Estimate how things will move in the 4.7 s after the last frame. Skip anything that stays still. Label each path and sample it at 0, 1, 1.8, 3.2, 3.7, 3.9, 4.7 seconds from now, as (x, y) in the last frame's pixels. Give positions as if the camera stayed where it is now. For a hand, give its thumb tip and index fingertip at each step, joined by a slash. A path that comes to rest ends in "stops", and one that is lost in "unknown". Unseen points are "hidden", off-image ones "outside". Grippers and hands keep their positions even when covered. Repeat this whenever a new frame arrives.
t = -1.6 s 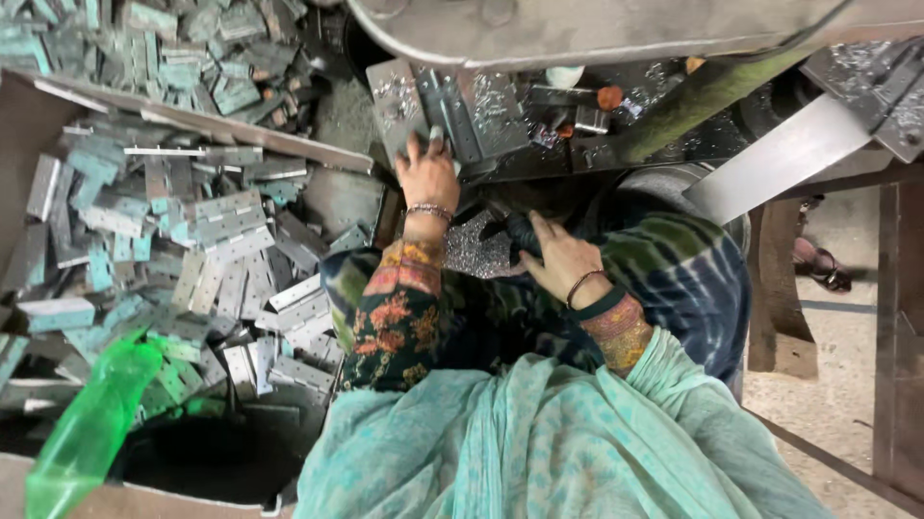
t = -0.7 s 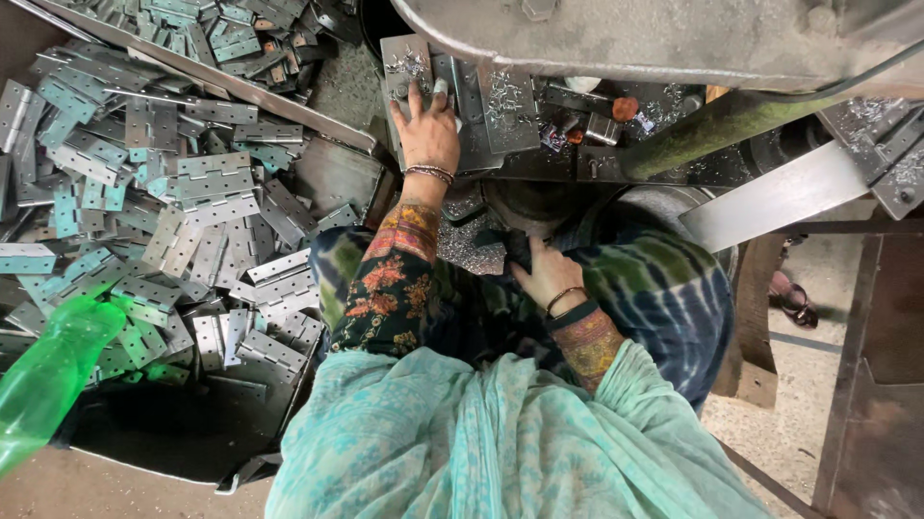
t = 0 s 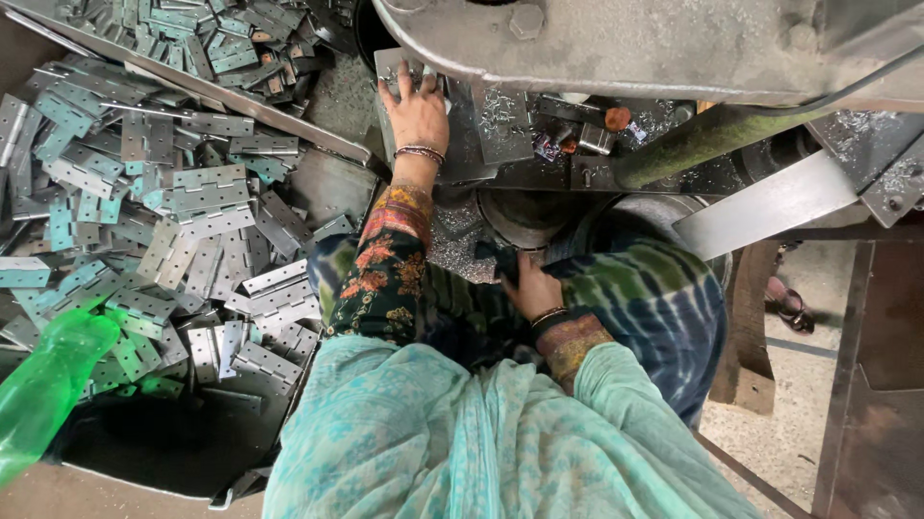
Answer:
steel butt hinge: (456, 98) (451, 100) (437, 104) (433, 104) (452, 107) (451, 109) (472, 114)
bent lever with black wrapped grip: (505, 262) (507, 250) (502, 218) (508, 219) (511, 231) (517, 231) (518, 238)
left hand: (435, 107)/(436, 93) (429, 101)/(429, 84) (432, 159)/(431, 148) (429, 149)/(431, 144) (447, 153)/(447, 145) (448, 166)/(448, 156) (469, 149)/(466, 147)
right hand: (502, 275)/(523, 247) (504, 269)/(522, 242) (503, 249)/(515, 209) (513, 247)/(516, 208) (518, 256)/(523, 217) (519, 260)/(521, 222) (519, 262)/(533, 222)

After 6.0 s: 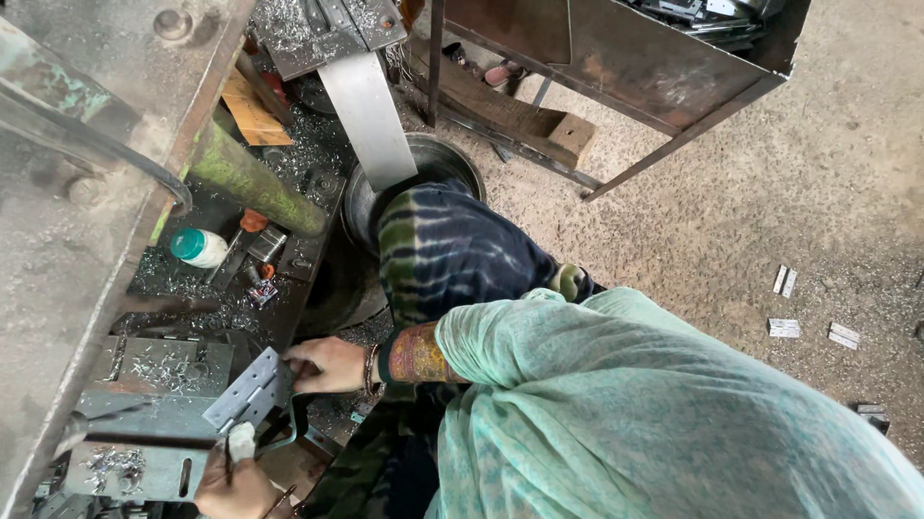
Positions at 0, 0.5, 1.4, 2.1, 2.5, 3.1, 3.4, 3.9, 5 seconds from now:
steel butt hinge: (248, 394) (235, 401) (173, 409) (169, 401) (150, 397) (162, 386) (142, 399) (151, 393) (151, 393)
steel butt hinge: hidden hidden hidden hidden hidden hidden hidden outside (166, 486)
bent lever with black wrapped grip: (299, 411) (295, 405) (287, 394) (354, 362) (351, 359) (363, 360) (367, 368) (351, 389) (344, 374)
left hand: (244, 428)/(235, 426) (240, 447)/(226, 447) (230, 399)/(220, 401) (217, 402)/(210, 396) (206, 408)/(185, 396) (181, 398)/(170, 388) (183, 399)/(175, 396) outside (186, 487)/(140, 502)
right hand: (299, 390)/(282, 357) (274, 376)/(266, 363) (314, 389)/(271, 375) (376, 367)/(347, 339) (378, 363)/(350, 338) (379, 366)/(353, 339) (377, 371)/(353, 345) (366, 393)/(343, 370) (366, 377)/(335, 352)

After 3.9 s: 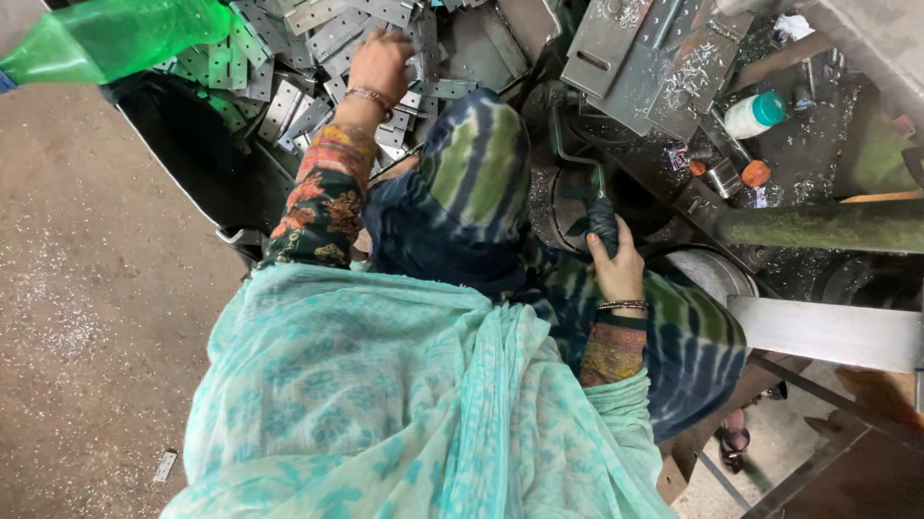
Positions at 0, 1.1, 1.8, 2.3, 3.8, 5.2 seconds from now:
steel butt hinge: (419, 46) (586, 11) (648, 67) (651, 74) (647, 61) (658, 24)
bent lever with black wrapped grip: (603, 226) (619, 220) (621, 211) (624, 213) (633, 153) (581, 217)
left hand: (415, 75)/(424, 53) (573, 30)/outside (623, 119)/(649, 97) (622, 123)/(648, 108) (599, 123)/(605, 96) (615, 69)/(627, 52)
right hand: (590, 237)/(612, 216) (598, 238)/(631, 212) (594, 229)/(630, 213) (596, 225)/(630, 214) (592, 170)/(655, 106) (563, 225)/(598, 209)

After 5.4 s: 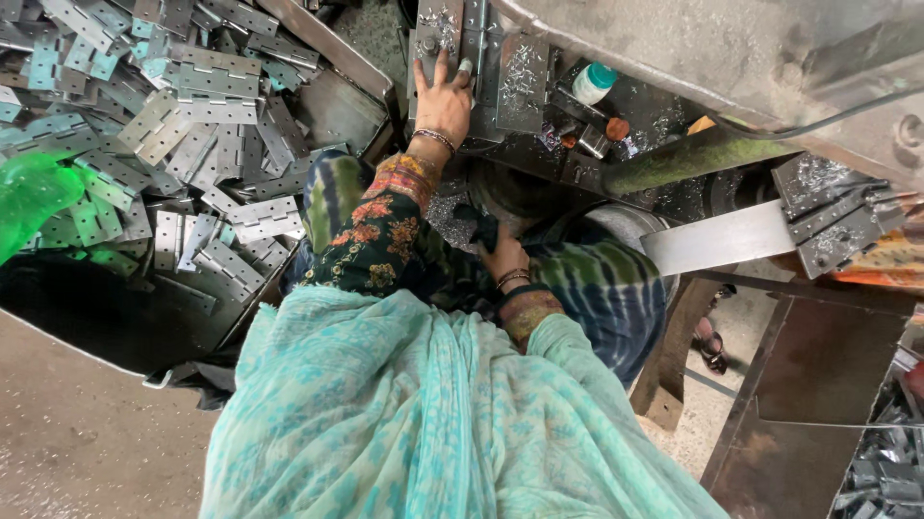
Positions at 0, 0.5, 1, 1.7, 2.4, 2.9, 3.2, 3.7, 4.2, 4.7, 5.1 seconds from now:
steel butt hinge: (482, 52) (482, 54) (495, 69) (459, 77) (432, 67) (415, 74) (411, 76) (411, 70) (420, 71) (417, 69) (420, 61)
bent lever with black wrapped grip: (487, 232) (485, 235) (493, 236) (548, 226) (559, 218) stops
left hand: (463, 101)/(468, 84) (460, 84)/(465, 67) (470, 62)/(475, 49) (442, 84)/(446, 63) (394, 110)/(415, 87) (401, 111)/(395, 99) (407, 109)/(398, 90) (404, 103)/(396, 87) (420, 96)/(407, 79) (412, 99)/(407, 78) (414, 89)/(410, 69)
right hand: (477, 246)/(501, 224) (472, 247)/(496, 228) (474, 252)/(499, 229) (484, 238)/(501, 216) (481, 230)/(463, 214) (449, 223)/(435, 213) (446, 216)/(432, 209) (450, 215)/(435, 208) (590, 245)/(580, 222) (756, 322)/(742, 285) (757, 314)/(742, 279)

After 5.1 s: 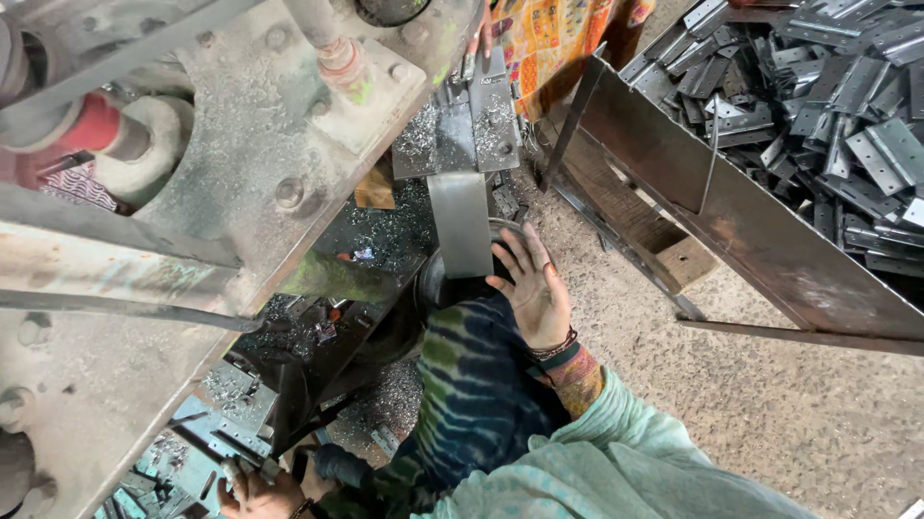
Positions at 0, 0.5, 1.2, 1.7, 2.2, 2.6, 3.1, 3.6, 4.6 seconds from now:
steel butt hinge: (241, 448) (236, 439) (245, 435) (255, 434) (251, 457) (289, 444) (282, 452) (271, 459) (270, 427)
left hand: (260, 460)/(245, 457) (254, 444)/(251, 449) (263, 448)/(249, 443) (286, 458)/(268, 444) (277, 454)/(268, 454) (299, 441)/(297, 434) (283, 463)/(285, 452) (269, 475)/(272, 461) (292, 434)/(285, 425)
right hand: (551, 264)/(528, 223) (605, 237)/(589, 201) (516, 279)/(499, 270) (440, 326)/(425, 319) (334, 461)/(325, 457) (338, 433)/(328, 408) (332, 436)/(319, 402) (316, 440)/(307, 408) (296, 418)/(284, 412)

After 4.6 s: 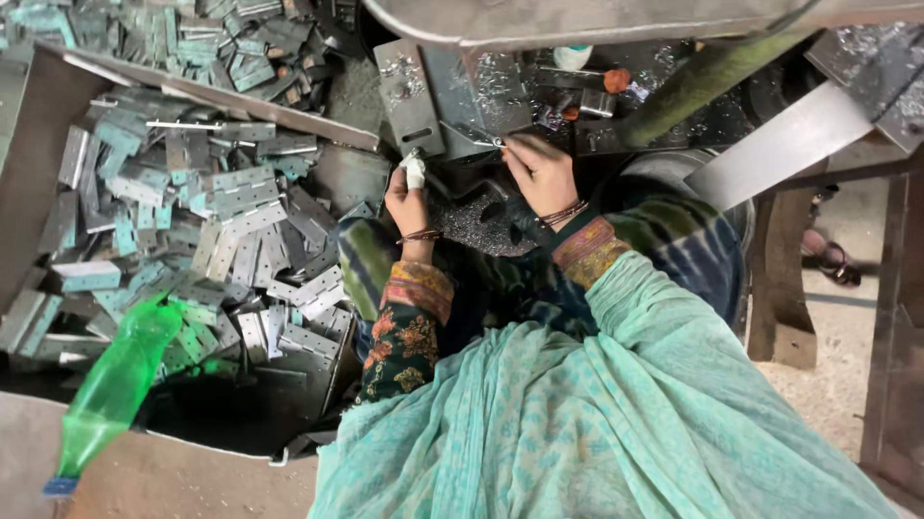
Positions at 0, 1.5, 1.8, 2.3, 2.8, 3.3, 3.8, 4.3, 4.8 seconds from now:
steel butt hinge: (462, 141) (447, 87) (453, 86) (449, 83) (447, 70) (439, 64) stops
steel butt hinge: hidden hidden hidden hidden hidden (294, 228) (301, 213) (294, 206) (442, 124)
bent lever with black wrapped grip: (523, 216) (519, 236) (518, 232) (517, 237) (517, 232) (509, 232) (505, 231) (507, 222) (511, 218)
left hand: (415, 169)/(411, 156) (454, 128)/(447, 114) (445, 123)/(444, 109) (434, 113)/(437, 92) (433, 91)/(433, 70) (397, 151)/(384, 131) (327, 233)/(300, 223) (306, 206)/(275, 195) (474, 165)/(481, 140)
right hand: (507, 156)/(503, 142) (515, 245)/(531, 210) (517, 245)/(532, 215) (516, 251)/(529, 217) (513, 249)/(528, 217) (507, 248)/(523, 209) (505, 248)/(519, 209) (507, 241)/(520, 202) (509, 236)/(524, 197)

